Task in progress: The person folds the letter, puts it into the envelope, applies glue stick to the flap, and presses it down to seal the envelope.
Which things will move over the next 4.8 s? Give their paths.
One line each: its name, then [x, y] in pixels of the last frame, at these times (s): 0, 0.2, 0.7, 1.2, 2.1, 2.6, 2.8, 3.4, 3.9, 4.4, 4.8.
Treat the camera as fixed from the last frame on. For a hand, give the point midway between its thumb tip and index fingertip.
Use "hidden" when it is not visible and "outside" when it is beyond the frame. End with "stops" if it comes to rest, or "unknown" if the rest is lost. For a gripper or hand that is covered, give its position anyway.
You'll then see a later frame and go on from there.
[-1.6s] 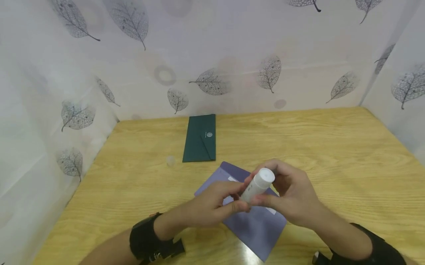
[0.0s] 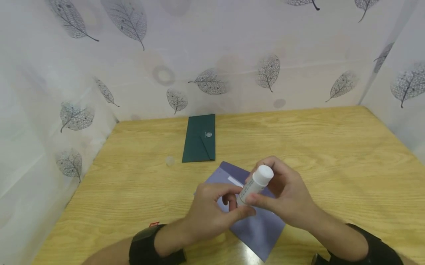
white glue stick: [255, 185] [255, 183] [262, 171] [254, 183] [247, 195] [245, 201] [249, 205] [247, 204] hidden hidden hidden
purple envelope: [252, 218] [252, 218] [252, 218] [252, 218] [243, 211] stops
left hand: [253, 207] [251, 202] [221, 180] [215, 183] [222, 196] [223, 197] [223, 196] [222, 197] [219, 200] [220, 196] [219, 199]
right hand: [250, 188] [251, 185] [258, 166] [246, 181] [243, 198] [244, 206] [248, 209] [252, 210] [238, 195] [252, 209] [238, 194]

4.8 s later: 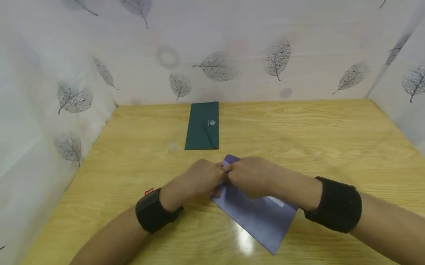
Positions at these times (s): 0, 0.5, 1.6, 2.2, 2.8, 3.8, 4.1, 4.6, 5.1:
white glue stick: hidden [251, 199] [254, 196] [264, 171] [258, 151] [264, 162] [263, 160] [265, 175] [263, 163]
left hand: [224, 189] [225, 187] [226, 186] [228, 186] [242, 174] [248, 184] [252, 179] [243, 194] [247, 180]
right hand: [244, 185] [258, 199] [259, 198] [263, 177] [254, 150] [260, 163] [260, 162] [263, 175] [260, 167]

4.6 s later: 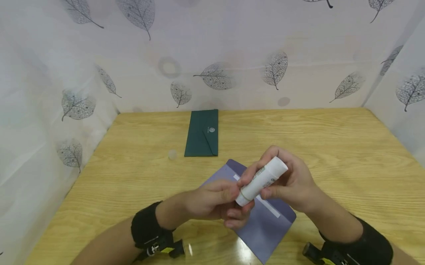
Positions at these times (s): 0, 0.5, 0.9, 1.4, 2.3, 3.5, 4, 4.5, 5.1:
white glue stick: [262, 181] [260, 169] [262, 181] [252, 175] [200, 133] [231, 165] [234, 160] stops
translucent glue stick cap: [172, 155] [172, 155] [172, 155] [172, 155] [172, 155] [172, 155] [173, 154] [174, 154] [201, 143]
left hand: [241, 199] [245, 186] [242, 198] [252, 181] [201, 132] [233, 167] [195, 146] [176, 154] [201, 145]
right hand: [260, 181] [258, 173] [260, 182] [249, 180] [249, 167] [238, 176] [240, 174] stops

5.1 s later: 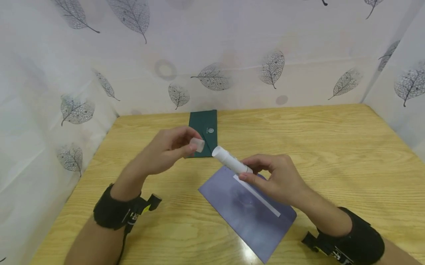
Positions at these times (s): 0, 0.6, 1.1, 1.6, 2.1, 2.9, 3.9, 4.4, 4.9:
white glue stick: [232, 162] [236, 160] [241, 164] [220, 157] [180, 141] [168, 153] stops
translucent glue stick cap: [197, 145] [209, 152] [220, 161] [199, 151] [174, 134] hidden [163, 144] stops
left hand: [198, 146] [213, 157] [226, 164] [210, 154] [174, 138] [161, 150] [216, 200] [219, 196] [233, 195]
right hand: [239, 173] [243, 167] [244, 166] [244, 159] [254, 175] [262, 181] [259, 180] [248, 204] [247, 204]

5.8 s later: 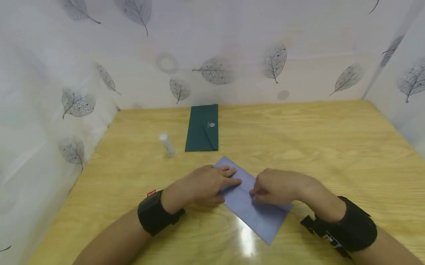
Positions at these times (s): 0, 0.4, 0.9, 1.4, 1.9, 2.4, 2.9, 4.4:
purple envelope: [246, 199] [246, 199] [247, 198] [247, 197] [255, 192] [252, 170] [244, 153] [238, 133]
left hand: [232, 191] [231, 191] [231, 198] [242, 242] [233, 235] [238, 219] [228, 193] [229, 176]
right hand: [254, 202] [261, 203] [257, 185] [251, 190] [263, 185] [261, 175] [257, 183] [256, 177]

